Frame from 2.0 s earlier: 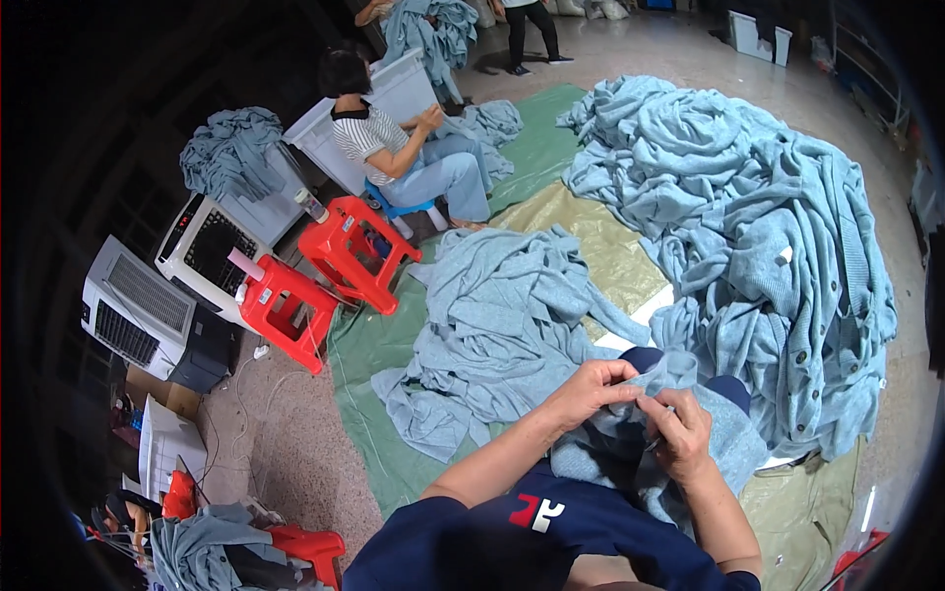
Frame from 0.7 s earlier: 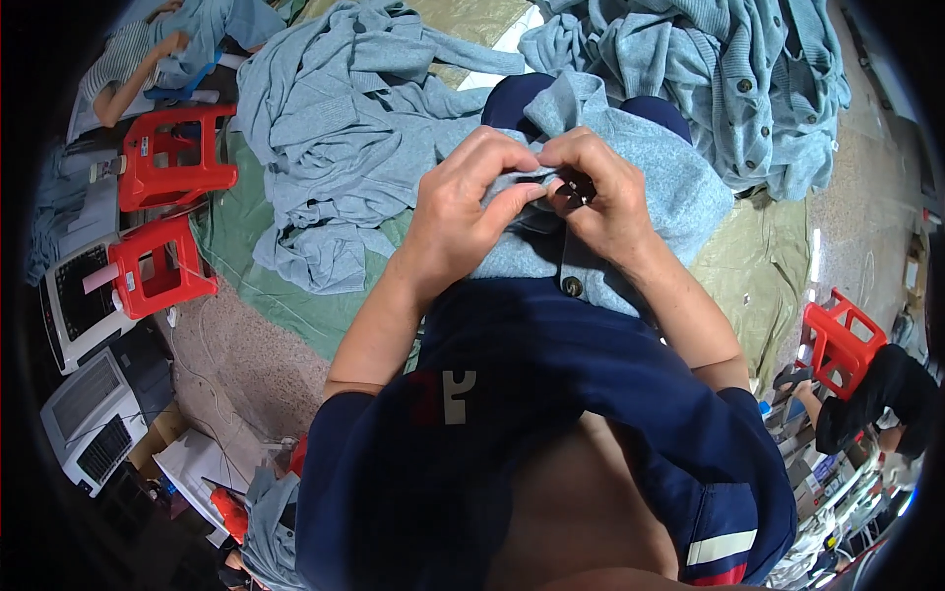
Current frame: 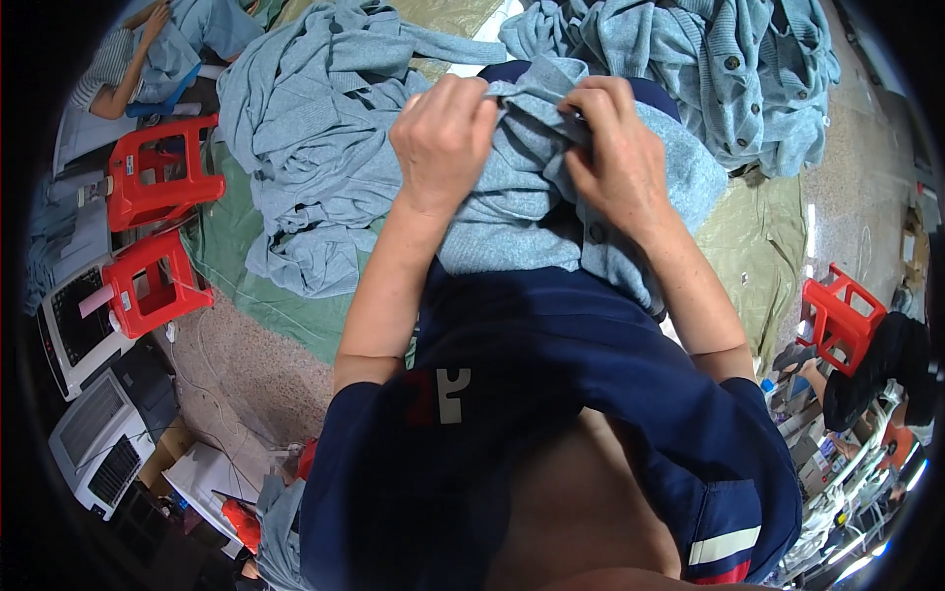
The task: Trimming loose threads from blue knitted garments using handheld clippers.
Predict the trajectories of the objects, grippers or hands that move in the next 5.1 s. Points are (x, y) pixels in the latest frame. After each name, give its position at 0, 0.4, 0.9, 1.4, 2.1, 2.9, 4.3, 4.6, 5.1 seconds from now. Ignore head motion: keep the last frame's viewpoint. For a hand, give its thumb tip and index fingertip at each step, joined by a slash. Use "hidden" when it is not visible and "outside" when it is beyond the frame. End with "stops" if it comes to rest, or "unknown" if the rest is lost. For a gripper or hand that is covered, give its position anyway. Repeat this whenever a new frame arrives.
blue knitted cardigan: (546, 177) (561, 183) (545, 172) (575, 142) (593, 135) (554, 167) (605, 161) (594, 143) (596, 138)
metal thread clippers: (579, 130) (639, 151) (579, 159) (562, 247) (551, 199) (590, 160) (588, 179) (567, 216) (570, 206)
left hand: (489, 97)/(478, 99) (408, 161)/(406, 153) (376, 155)/(383, 139) (510, 165)/(516, 152) (528, 197)/(521, 164) (495, 151)/(481, 141) (527, 163)/(530, 150) (514, 154)/(526, 145) (527, 199)/(520, 170)
right hand: (579, 144)/(574, 106) (607, 145)/(623, 132) (575, 169)/(583, 150) (546, 195)/(544, 182) (548, 191)/(536, 163) (598, 179)/(595, 146) (544, 188)/(549, 155) (553, 182)/(546, 162) (549, 189)/(545, 174)

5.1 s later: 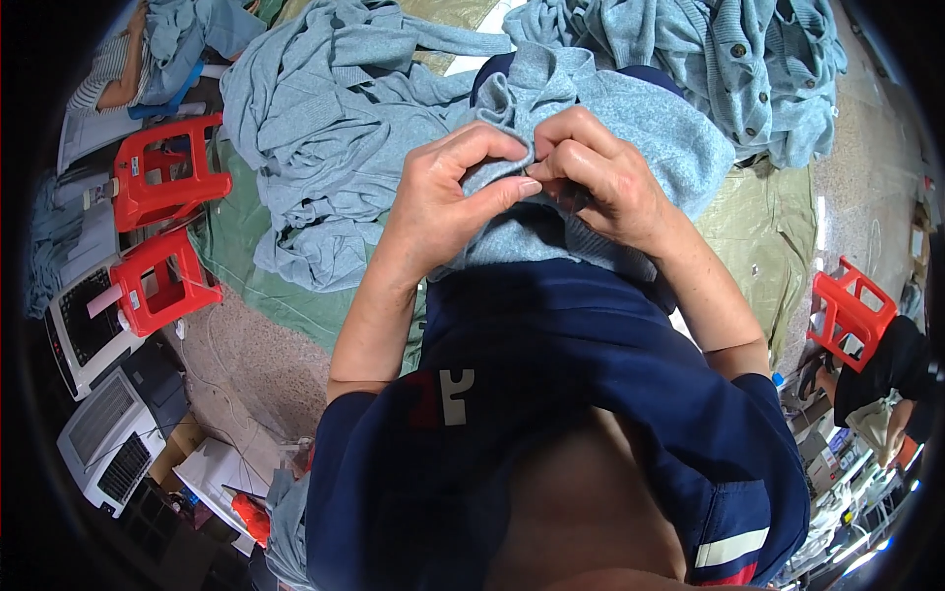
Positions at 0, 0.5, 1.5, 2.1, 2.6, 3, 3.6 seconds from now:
blue knitted cardigan: (598, 126) (593, 125) (591, 124) (593, 120) (549, 154) (542, 149) (585, 133)
metal thread clippers: (573, 195) (558, 182) (597, 158) (581, 183) (578, 149) (538, 159) (599, 259)
left hand: (529, 189)/(521, 160) (510, 197)/(523, 180) (542, 194)/(534, 171) (524, 167)/(531, 159) (435, 100)/(424, 94) (412, 136)/(416, 127) (521, 150)/(522, 132)
right hand: (552, 179)/(547, 163) (526, 207)/(543, 178) (547, 174)/(553, 180) (566, 171)/(565, 153) (597, 148)/(580, 130) (544, 180)/(540, 145) (568, 197)/(559, 170)

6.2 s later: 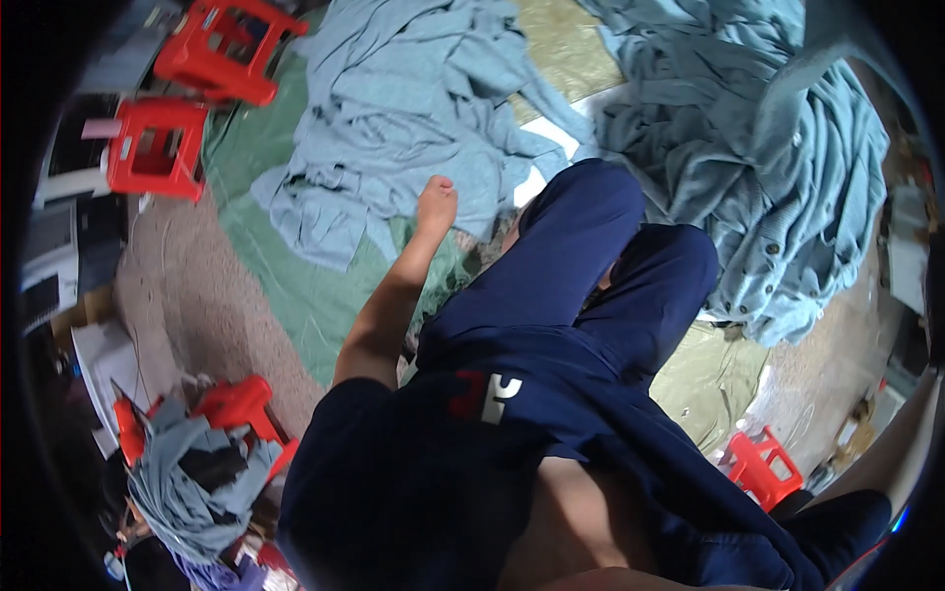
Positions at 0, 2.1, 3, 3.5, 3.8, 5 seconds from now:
blue knitted cardigan: (428, 133) (657, 262) (690, 245) (690, 289) (596, 215) (606, 217)
left hand: (451, 193)/(447, 180) (818, 62)/(799, 13) (635, 16)/(621, 28) (587, 32)/(585, 38) (510, 71)/(509, 70) (530, 82)/(543, 86)

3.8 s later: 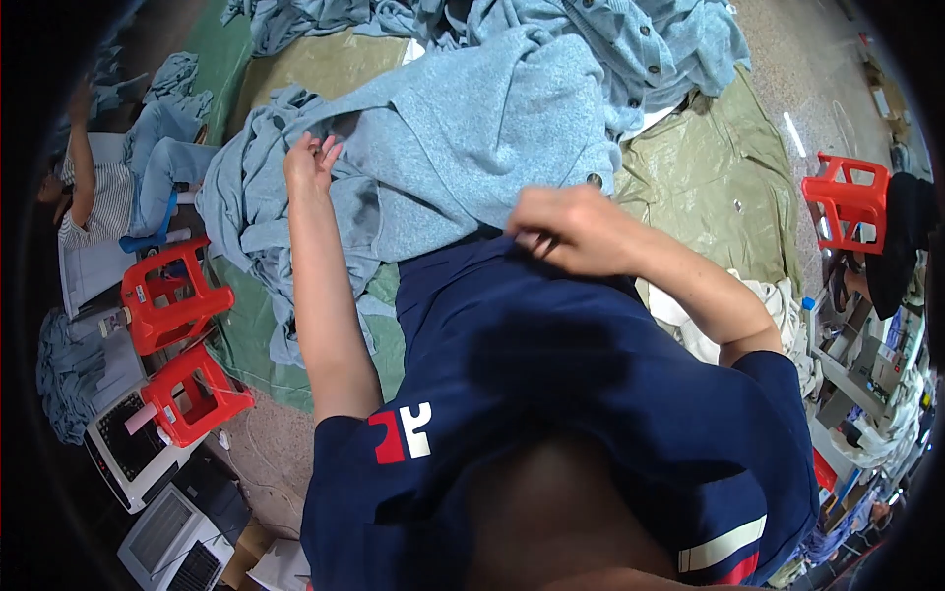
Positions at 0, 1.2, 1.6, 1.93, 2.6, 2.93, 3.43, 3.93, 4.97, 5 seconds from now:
blue knitted cardigan: (472, 140) (475, 133) (487, 124) (487, 123) (480, 113) (480, 114) (483, 115) (487, 119) (494, 119) (496, 118)
metal thread clippers: hidden (630, 191) (634, 159) (639, 167) (557, 159) (539, 158) (575, 160) (585, 189) (659, 225) (663, 229)
left hand: (306, 133)/(310, 132) (315, 127)/(328, 117) (324, 116)/(340, 112) (488, 149)/(487, 158) (496, 155)/(494, 165) (502, 153)/(497, 166) (502, 155)/(498, 166) (495, 155)/(491, 155) (459, 135)/(457, 130) (462, 134)/(459, 132)
right hand: (530, 238)/(521, 231) (609, 207)/(614, 174) (602, 151)/(617, 142) (612, 159)/(619, 155) (562, 166)/(573, 156) (541, 169)/(559, 159) (569, 155)/(572, 155) (574, 206)/(583, 174) (651, 229)/(651, 219) (655, 232)/(657, 224)

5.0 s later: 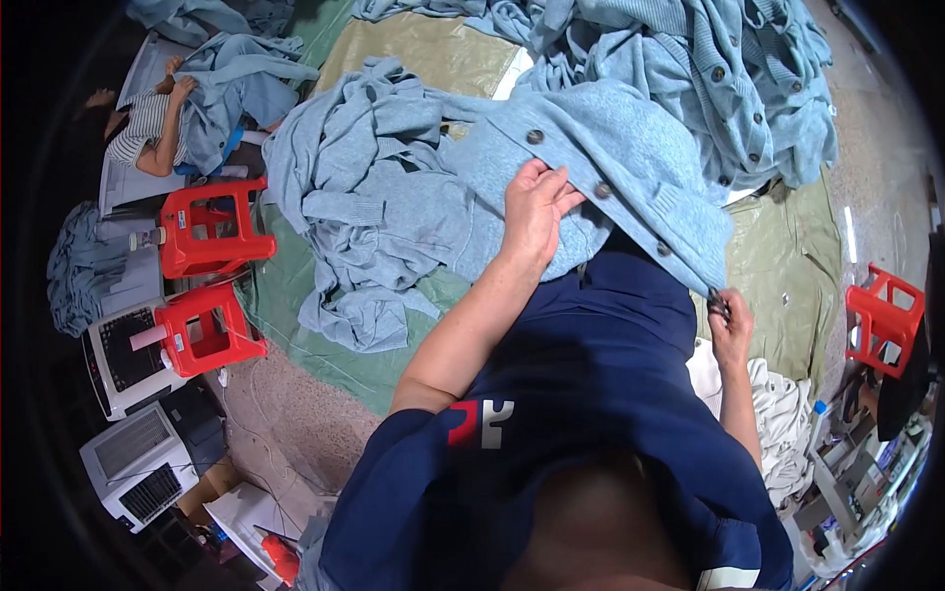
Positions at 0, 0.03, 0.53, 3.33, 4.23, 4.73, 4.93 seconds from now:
blue knitted cardigan: (598, 163) (600, 161) (589, 138) (532, 233) (535, 199) (540, 183) (540, 180)
metal thread clippers: (718, 306) (719, 310) (574, 161) hidden (582, 139) (526, 270) (517, 265)
left hand: (565, 170)/(562, 164) (567, 170)/(564, 167) (561, 179)/(562, 178) (366, 190)/(372, 185) (467, 190)/(469, 186) stops
right hand: (709, 307)/(712, 298) (712, 311)/(715, 303) (578, 167)/(568, 143) unknown

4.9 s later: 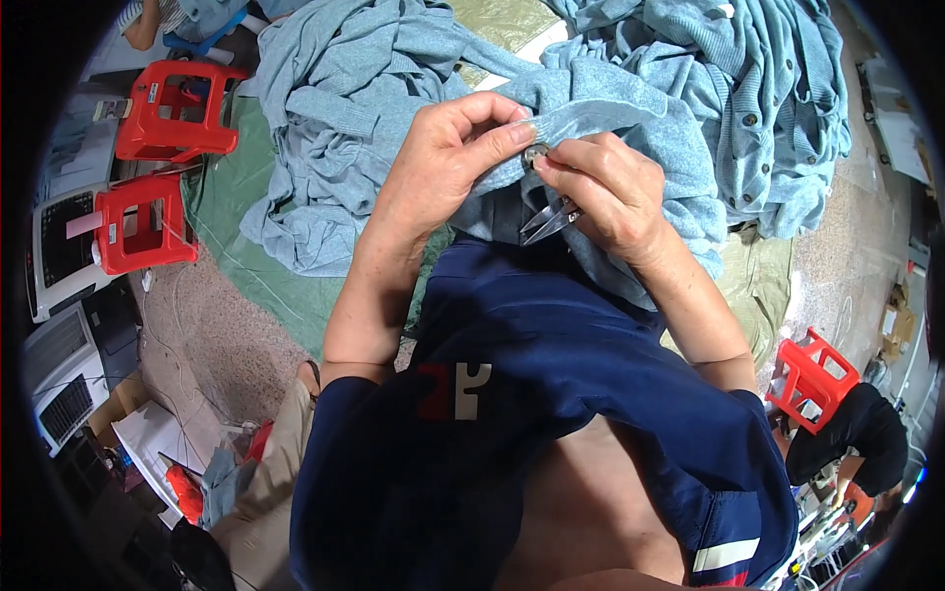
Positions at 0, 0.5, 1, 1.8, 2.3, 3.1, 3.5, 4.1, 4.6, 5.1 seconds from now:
blue knitted cardigan: (605, 148) (584, 138) (583, 156) (551, 170) (570, 162) (611, 150) (609, 142) (584, 164) (605, 166) (614, 153)
metal thread clippers: (551, 220) (604, 179) (581, 140) (606, 204) (590, 202) (585, 258) (592, 196) (611, 198) (648, 260) (574, 248)
left hand: (533, 133)/(534, 130) (564, 187)/(568, 157) (531, 129)/(522, 116) (381, 180)/(388, 163) (334, 141)/(360, 117) (553, 187)/(555, 170) (554, 204)/(548, 183) (489, 175)/(469, 162) (492, 204)/(484, 190) (571, 201)/(563, 171)
right hand: (554, 175)/(550, 163) (571, 177)/(577, 143) (579, 145)/(584, 122) (591, 210)/(592, 194) (572, 207)/(578, 190) (581, 212)/(585, 202) (560, 194)/(577, 174) (616, 209)/(621, 190) (642, 231)/(643, 208) (588, 213)/(595, 201)

